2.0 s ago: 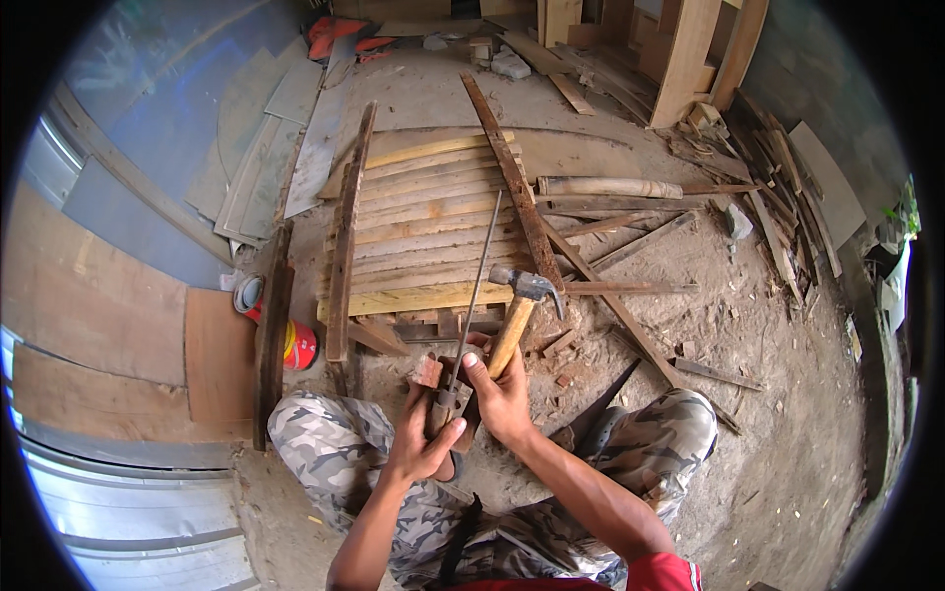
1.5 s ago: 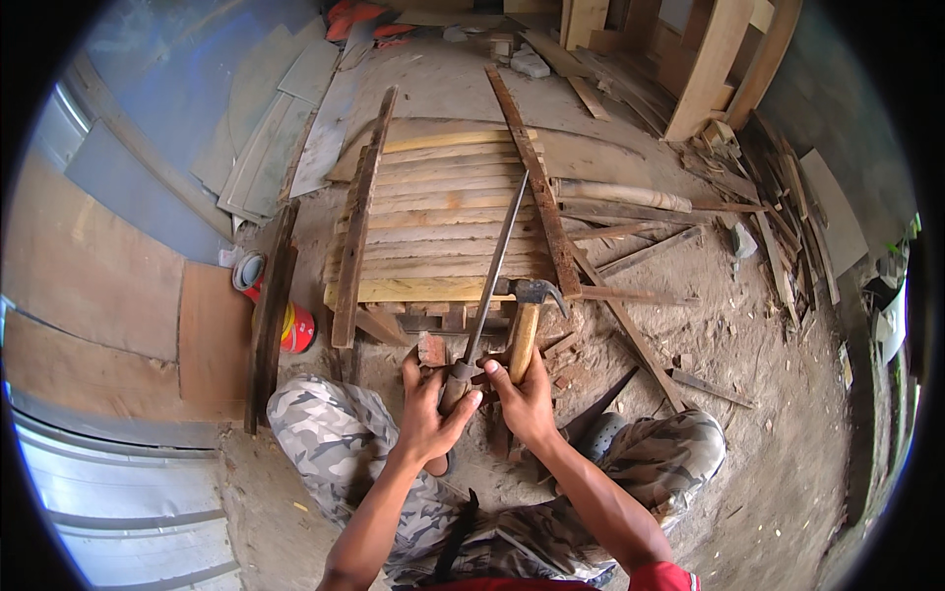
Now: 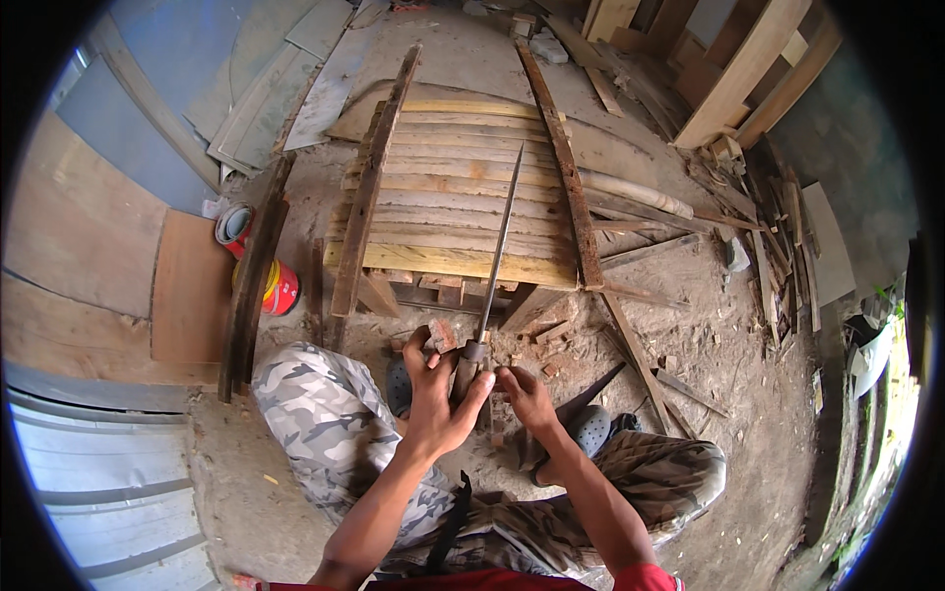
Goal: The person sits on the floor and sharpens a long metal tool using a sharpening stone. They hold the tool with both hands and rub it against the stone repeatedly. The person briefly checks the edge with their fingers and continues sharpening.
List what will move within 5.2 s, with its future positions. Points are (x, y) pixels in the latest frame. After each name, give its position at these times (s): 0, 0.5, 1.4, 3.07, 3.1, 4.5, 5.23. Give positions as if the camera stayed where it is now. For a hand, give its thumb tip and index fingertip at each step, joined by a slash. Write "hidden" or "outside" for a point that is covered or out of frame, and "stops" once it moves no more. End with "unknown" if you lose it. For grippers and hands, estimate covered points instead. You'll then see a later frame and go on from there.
long machete blade with wooden handle: (495, 270) (500, 279) (550, 261) (450, 317) (442, 321) (451, 302) (441, 326)
reddish-brown wooden block: (440, 337) (453, 337) (462, 341) (427, 368) stops
left hand: (488, 379)/(470, 355) (498, 374)/(478, 351) (481, 385)/(479, 357) (409, 339)/(437, 343) (410, 339)/(438, 340) (416, 333)/(443, 351) (412, 362)/(437, 343)
right hand: (505, 376)/(501, 371) (498, 367)/(470, 368) (491, 361)/(502, 327) (470, 452)/(483, 439) (469, 450)/(483, 438) (479, 451)/(496, 432) (470, 452)/(484, 427)

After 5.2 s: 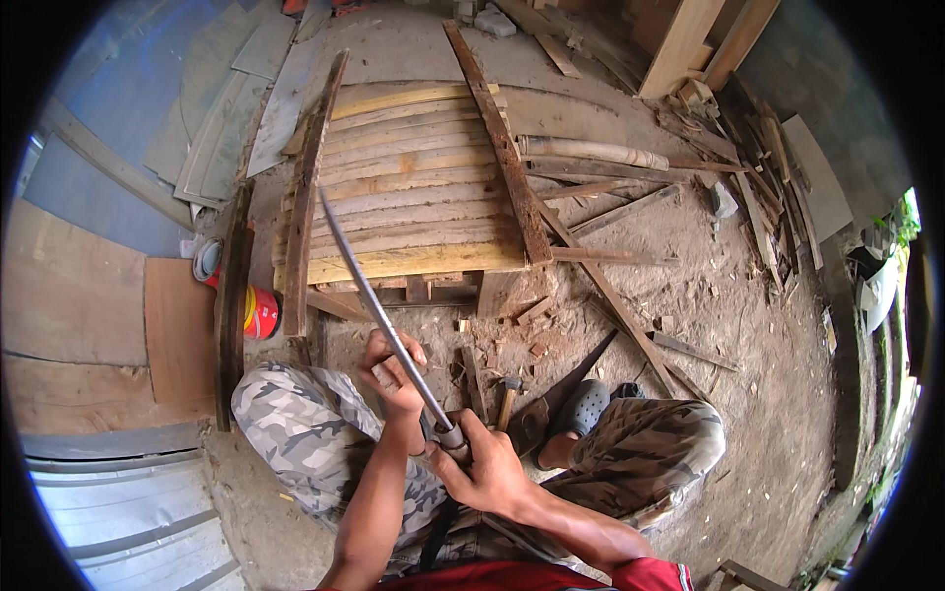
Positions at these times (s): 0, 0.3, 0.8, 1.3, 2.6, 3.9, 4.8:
long machete blade with wooden handle: (388, 329) (415, 299) (402, 311) (416, 306) (412, 326) (397, 334) (394, 300)
reddish-brown wooden block: (388, 374) (413, 384) (425, 385) (418, 378) (405, 372) (396, 369) (403, 365)
left hand: (371, 368)/(398, 344) (434, 394)/(407, 351) (443, 390)/(423, 353) (425, 386)/(410, 361) (422, 381)/(402, 366) (414, 380)/(396, 364) (417, 374)/(397, 359)
right hand: (435, 452)/(448, 425) (448, 437)/(468, 420) (441, 432)/(459, 416) (456, 447)/(470, 428) stops

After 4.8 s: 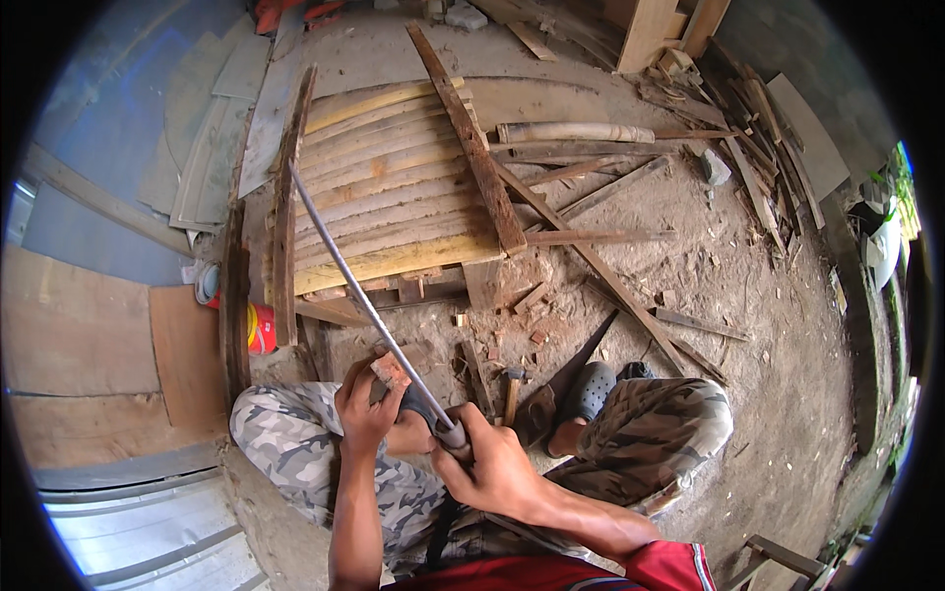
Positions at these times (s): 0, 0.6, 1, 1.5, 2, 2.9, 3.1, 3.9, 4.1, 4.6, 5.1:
long machete blade with wooden handle: (368, 307) (377, 329) (375, 319) (371, 328) (375, 301) (371, 328) (373, 306) (367, 308) (372, 331) (370, 340) (380, 298)

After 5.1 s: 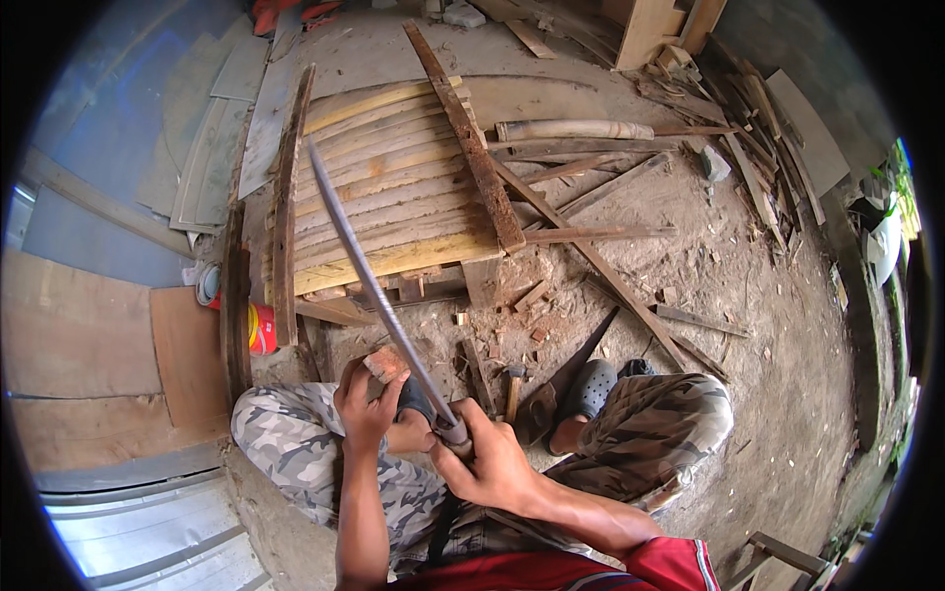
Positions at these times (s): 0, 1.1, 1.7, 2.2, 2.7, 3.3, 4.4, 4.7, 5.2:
long machete blade with wooden handle: (378, 298) (351, 304) (353, 325) (362, 333) (363, 337) (357, 335) (359, 335) (362, 323) (374, 284)
reddish-brown wooden block: (385, 363) (373, 339) (369, 345) (375, 350) stops
left hand: (401, 372)/(380, 361) (379, 353)/(362, 347) (377, 361)/(361, 344) (385, 364)/(365, 346) (389, 366)/(368, 356) (387, 368)/(366, 355) (395, 368)/(375, 355) stops
right hand: (431, 447)/(444, 421) (418, 429)/(436, 411) (418, 429)/(435, 411) (418, 437)/(436, 416) (420, 439)/(435, 416) (418, 441)/(435, 415) (421, 440)/(439, 413) (422, 436)/(443, 417) (426, 430)/(445, 413)

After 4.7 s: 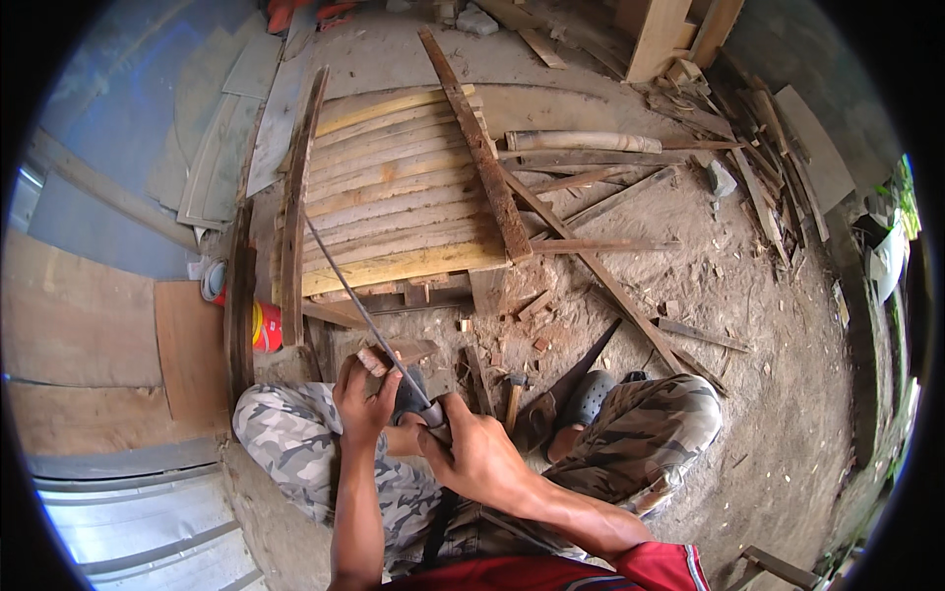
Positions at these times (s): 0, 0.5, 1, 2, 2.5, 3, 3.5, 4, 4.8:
long machete blade with wooden handle: (371, 325) (385, 287) (367, 324) (380, 295) (385, 313) (420, 307) (415, 325) (392, 325) (413, 359)
reddish-brown wooden block: (384, 358) (383, 358) (379, 363) (382, 353) (383, 364) (428, 405) (413, 420) stops
left hand: (402, 370)/(384, 358) (402, 369)/(383, 359) (396, 371)/(379, 361) (396, 366)/(375, 355) (403, 376)/(383, 361) (425, 405)/(442, 374) (383, 372)/(431, 394) (401, 374)/(432, 387) (404, 379)/(427, 393)
right hand: (425, 438)/(446, 420) (430, 431)/(449, 416) (428, 445)/(446, 426) (427, 436)/(446, 418) (434, 437)/(455, 424) (448, 432)/(472, 427) (442, 459)/(457, 445) (444, 482)/(460, 458) (448, 486)/(465, 475)

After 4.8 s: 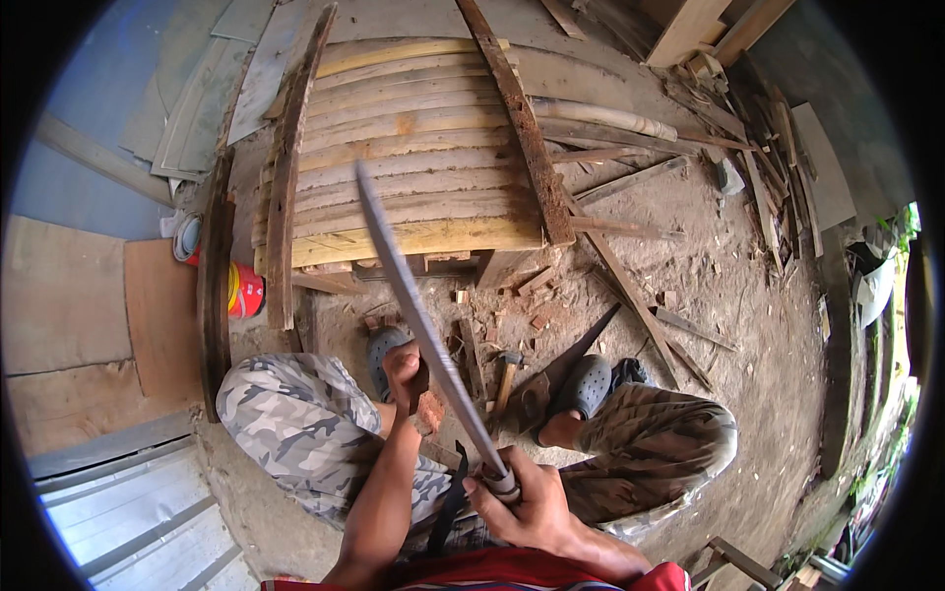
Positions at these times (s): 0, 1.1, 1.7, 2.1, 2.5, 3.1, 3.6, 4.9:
long machete blade with wooden handle: (430, 340) (392, 368) (397, 356) (416, 334) (397, 372) (389, 372) (394, 370) (414, 355)
reddish-brown wooden block: (425, 402) (416, 394) (407, 394) (413, 394) (408, 392) (408, 390) (413, 389) (418, 389)

